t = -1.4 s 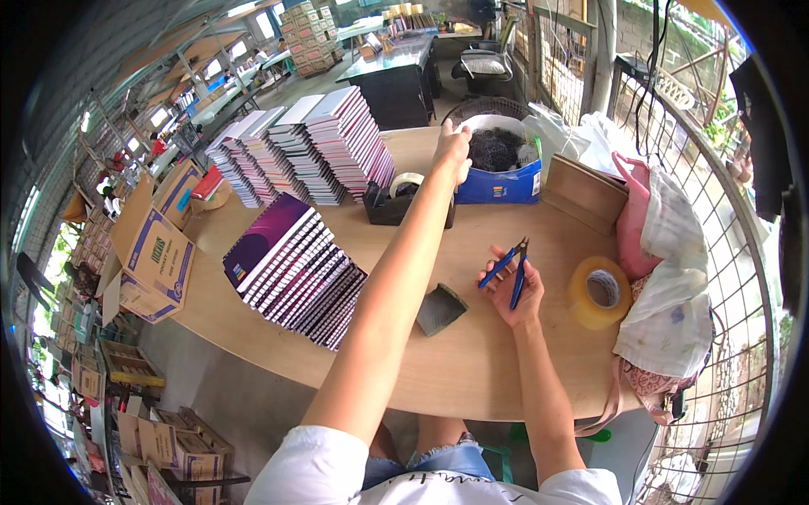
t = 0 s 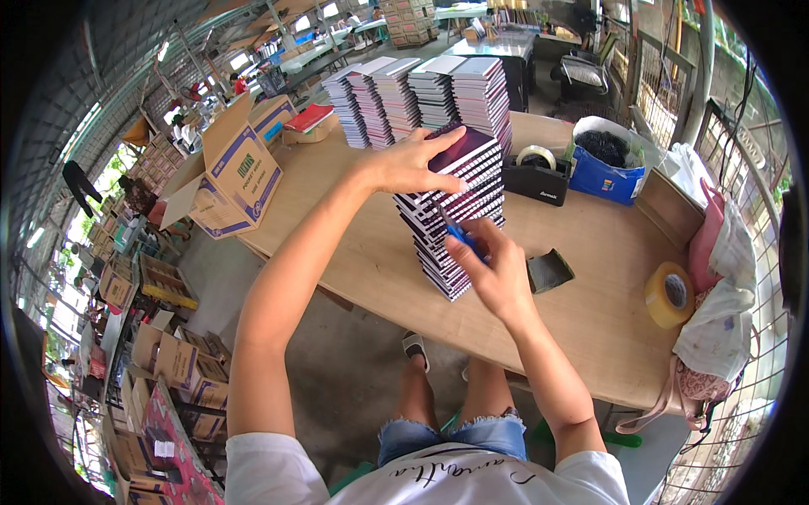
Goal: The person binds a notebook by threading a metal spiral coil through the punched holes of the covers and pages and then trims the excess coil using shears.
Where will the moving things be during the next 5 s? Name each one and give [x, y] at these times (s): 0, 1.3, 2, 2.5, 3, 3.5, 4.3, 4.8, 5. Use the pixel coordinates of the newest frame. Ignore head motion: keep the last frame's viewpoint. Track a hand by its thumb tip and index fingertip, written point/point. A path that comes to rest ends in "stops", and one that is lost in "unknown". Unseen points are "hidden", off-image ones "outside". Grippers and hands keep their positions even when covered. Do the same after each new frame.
blue-handled wire cutters: [460, 235] [452, 249] [450, 249] [452, 244] [448, 242] [447, 254] [459, 281] [458, 282] [452, 273]
left hand: [458, 195]/[456, 131] [443, 206]/[455, 129] [455, 219]/[454, 127] [450, 207]/[455, 128] [450, 202]/[451, 127] [450, 202]/[450, 126] [450, 214]/[455, 125] stops
right hand: [450, 242]/[462, 234] [447, 264]/[471, 239] [447, 264]/[472, 239] [448, 263]/[476, 239] [442, 254]/[467, 242] [443, 267]/[467, 247] [451, 263]/[453, 272] [454, 267]/[451, 282] [448, 282]/[467, 267]

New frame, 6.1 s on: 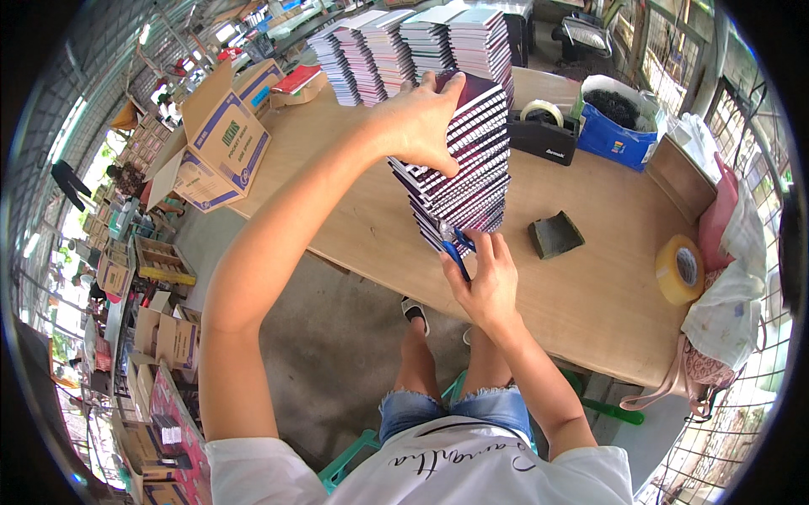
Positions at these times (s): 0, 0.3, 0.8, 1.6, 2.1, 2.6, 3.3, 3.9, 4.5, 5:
blue-handled wire cutters: [455, 245] [462, 251] [462, 246] [461, 250] [462, 254] [457, 253] [465, 257] [461, 263] [461, 280] [466, 280]
right hand: [449, 253]/[471, 239] [448, 258]/[462, 245] [455, 249]/[464, 244] [454, 257]/[468, 244] [458, 263]/[476, 244] [454, 267]/[472, 241] [458, 260]/[466, 255] [453, 271]/[461, 262] [459, 270]/[452, 277] [465, 273]/[462, 282]

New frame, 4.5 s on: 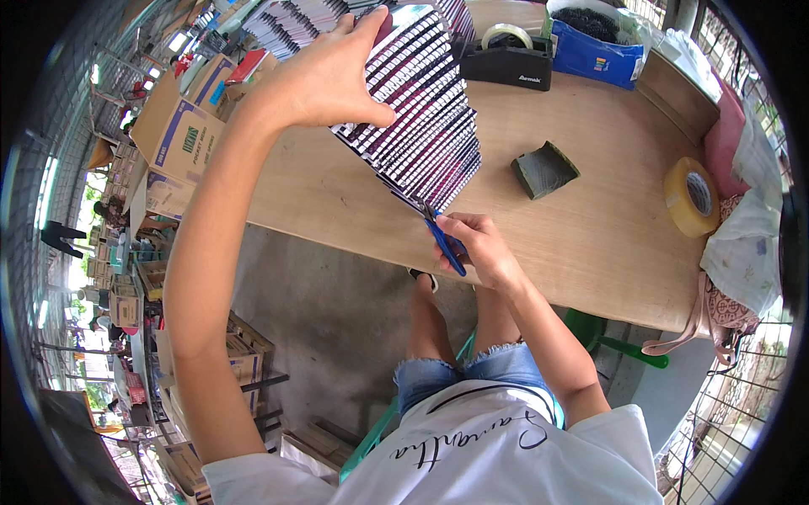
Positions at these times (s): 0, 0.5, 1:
blue-handled wire cutters: [442, 239] [450, 237] [447, 217]
right hand: [436, 228]/[433, 236] [446, 229]/[445, 239] [443, 230]/[450, 222]

